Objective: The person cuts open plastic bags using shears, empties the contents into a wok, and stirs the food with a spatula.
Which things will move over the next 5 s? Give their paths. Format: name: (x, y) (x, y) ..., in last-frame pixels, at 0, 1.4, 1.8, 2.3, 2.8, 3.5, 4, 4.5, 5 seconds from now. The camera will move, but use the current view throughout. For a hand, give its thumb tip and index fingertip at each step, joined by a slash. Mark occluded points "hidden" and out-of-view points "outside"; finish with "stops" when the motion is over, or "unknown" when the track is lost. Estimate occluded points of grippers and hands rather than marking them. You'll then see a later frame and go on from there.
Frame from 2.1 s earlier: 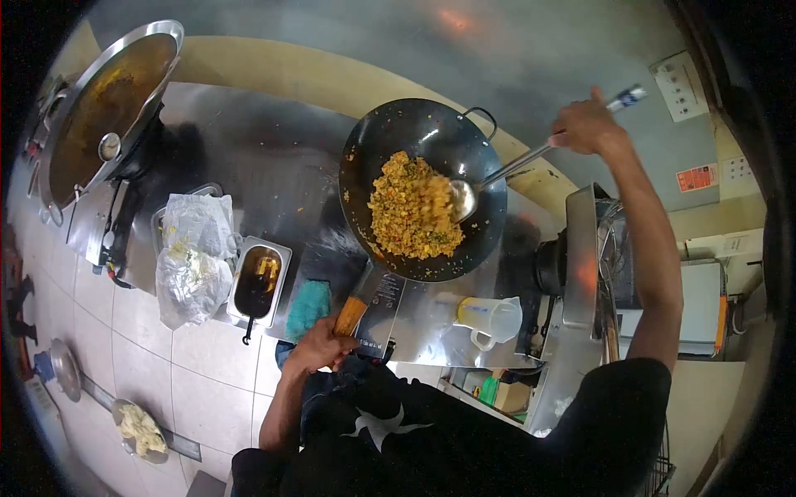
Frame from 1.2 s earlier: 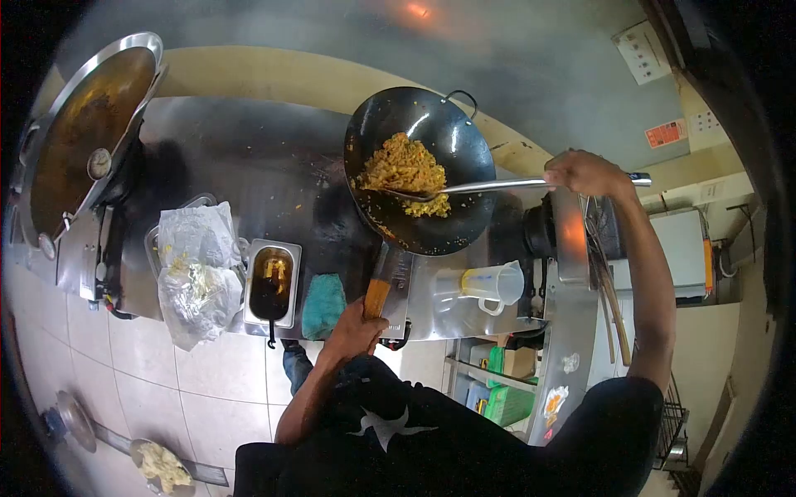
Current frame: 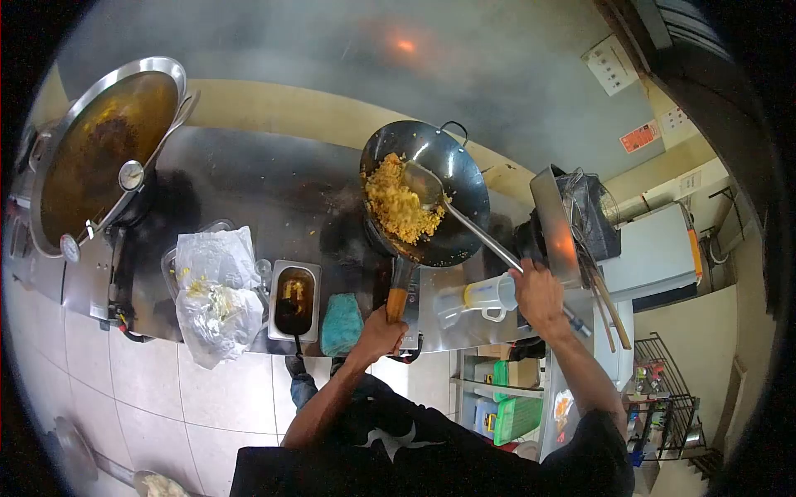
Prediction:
long metal spatula: (488, 241) (460, 253) (448, 229) (444, 253) (550, 237) (442, 260) (446, 244) (444, 253) (479, 220)
right hand: (513, 270)/(527, 272) (474, 276)/(470, 276) (463, 251)/(464, 251) (459, 278)/(457, 281) (553, 244)/(560, 242) (472, 290)/(471, 290) (458, 272)/(456, 272) (458, 268)/(460, 282) (491, 235)/(496, 243)

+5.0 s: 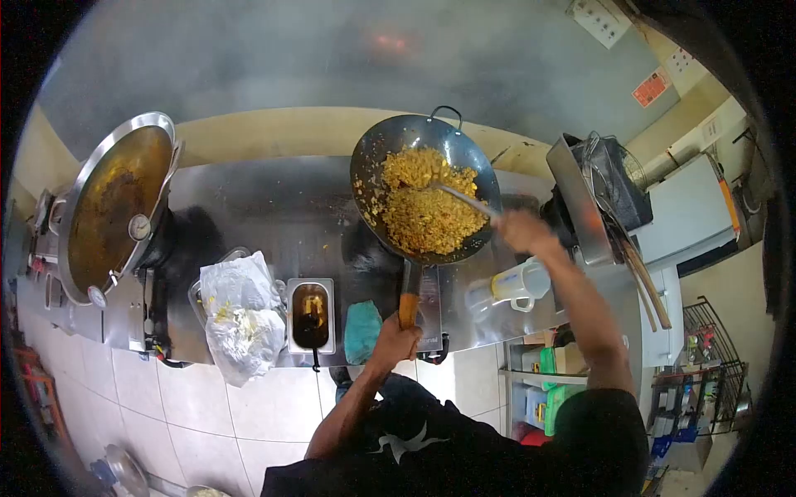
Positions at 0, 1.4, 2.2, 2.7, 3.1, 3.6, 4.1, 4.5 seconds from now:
long metal spatula: (483, 209) (428, 101) (482, 84) (512, 162) (499, 183) (494, 257) (450, 249) (466, 246)
right hand: (498, 223)/(506, 230) (446, 94)/(437, 85) (490, 78)/(491, 71) (522, 147)/(530, 147) (510, 173)/(529, 179) (528, 274)/(540, 294) (465, 273)/(468, 288) (478, 266)/(485, 277)

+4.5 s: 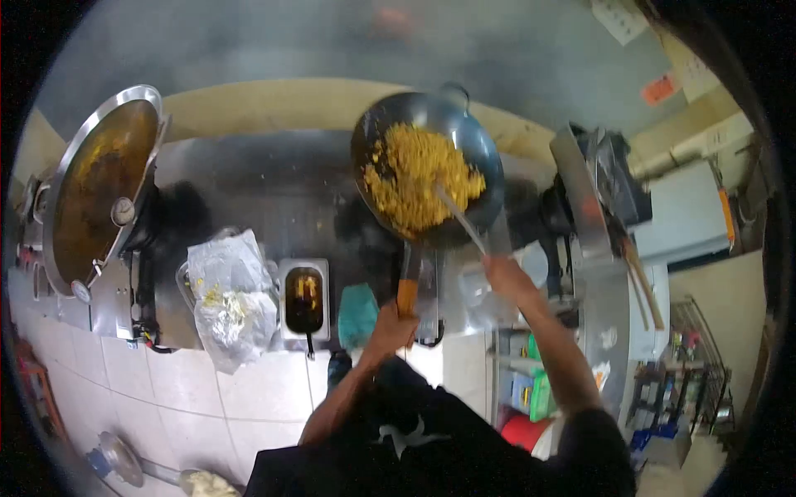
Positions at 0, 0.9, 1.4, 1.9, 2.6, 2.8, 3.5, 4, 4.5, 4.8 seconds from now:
long metal spatula: (470, 232) (468, 243) (521, 223) (470, 220) (481, 235) (464, 230) (509, 181) (481, 260) (467, 235) (542, 174)
right hand: (482, 255)/(488, 266) (487, 261)/(492, 270) (531, 241)/(536, 244) (478, 244)/(482, 253) (483, 263)/(491, 263) (490, 251)/(497, 261) (523, 197)/(531, 185) (505, 283)/(512, 293) (490, 257)/(497, 261) (565, 185)/(571, 181)

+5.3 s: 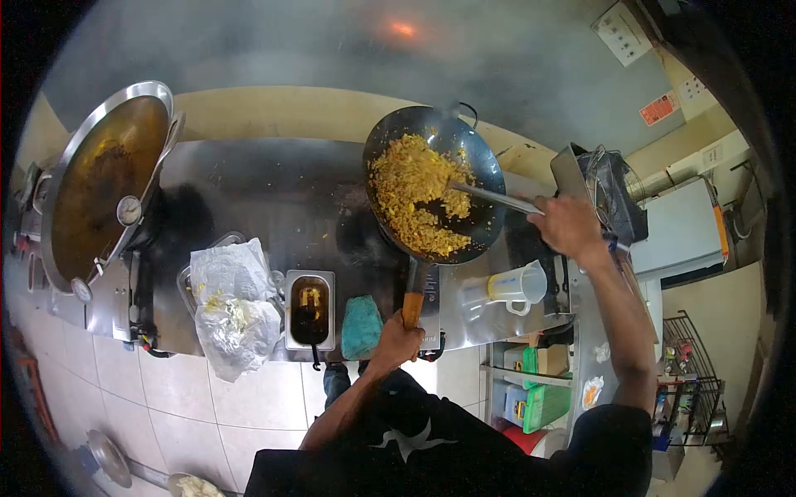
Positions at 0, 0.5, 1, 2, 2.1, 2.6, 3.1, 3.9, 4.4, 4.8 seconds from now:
long metal spatula: (512, 203) (501, 265) (548, 213) (471, 260) (475, 275) (462, 261) (488, 283) (569, 233) (488, 245) (473, 272)
right hand: (533, 219)/(541, 210) (548, 296)/(552, 296) (588, 230)/(590, 229) (506, 295)/(509, 300) (506, 305)/(509, 310) (482, 295)/(483, 293) (513, 305)/(521, 312) (578, 242)/(589, 238) (528, 274)/(529, 269) (497, 308)/(494, 306)

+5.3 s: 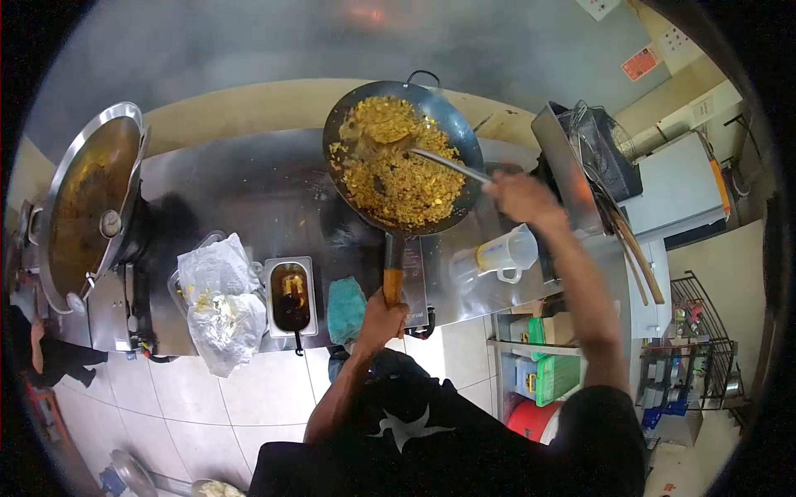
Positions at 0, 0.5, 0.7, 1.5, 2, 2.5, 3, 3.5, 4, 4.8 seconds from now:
long metal spatula: (465, 170) (475, 177) (467, 220) (439, 215) (454, 198) (484, 170) (435, 233) (433, 214) (441, 197) (524, 171)
right hand: (489, 187)/(500, 191) (491, 197)/(503, 196) (492, 244)/(504, 243) (455, 253)/(457, 256) (466, 223)/(476, 225) (495, 182)/(502, 172) (479, 264)/(483, 262) (450, 244)/(449, 244) (459, 218)/(469, 222) (524, 177)/(536, 172)

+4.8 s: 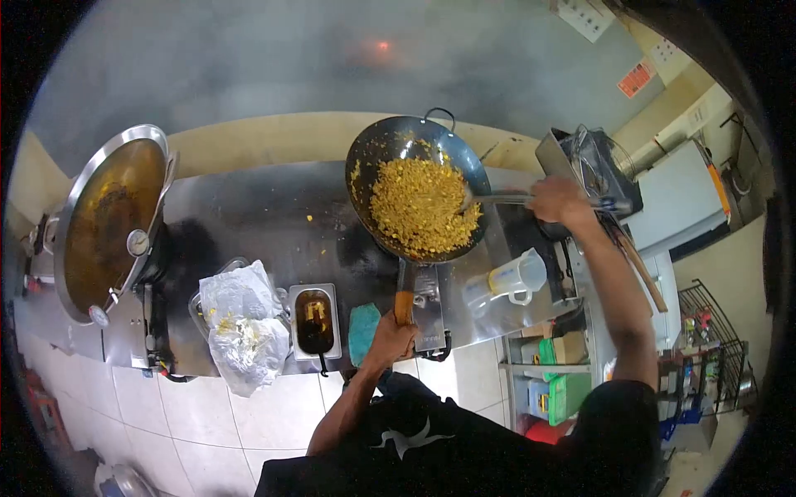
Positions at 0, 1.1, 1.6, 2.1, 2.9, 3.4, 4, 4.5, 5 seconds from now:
long metal spatula: (531, 199) (442, 88) (455, 111) (479, 88) (522, 129) (519, 182) (482, 284) (493, 224) (446, 251)
right hand: (532, 204)/(542, 200) (462, 85)/(456, 75) (469, 103)/(464, 93) (496, 81)/(495, 70) (531, 117)/(537, 112) (530, 163)/(540, 161) (510, 297)/(508, 318) (505, 252)/(520, 250) (462, 272)/(469, 286)

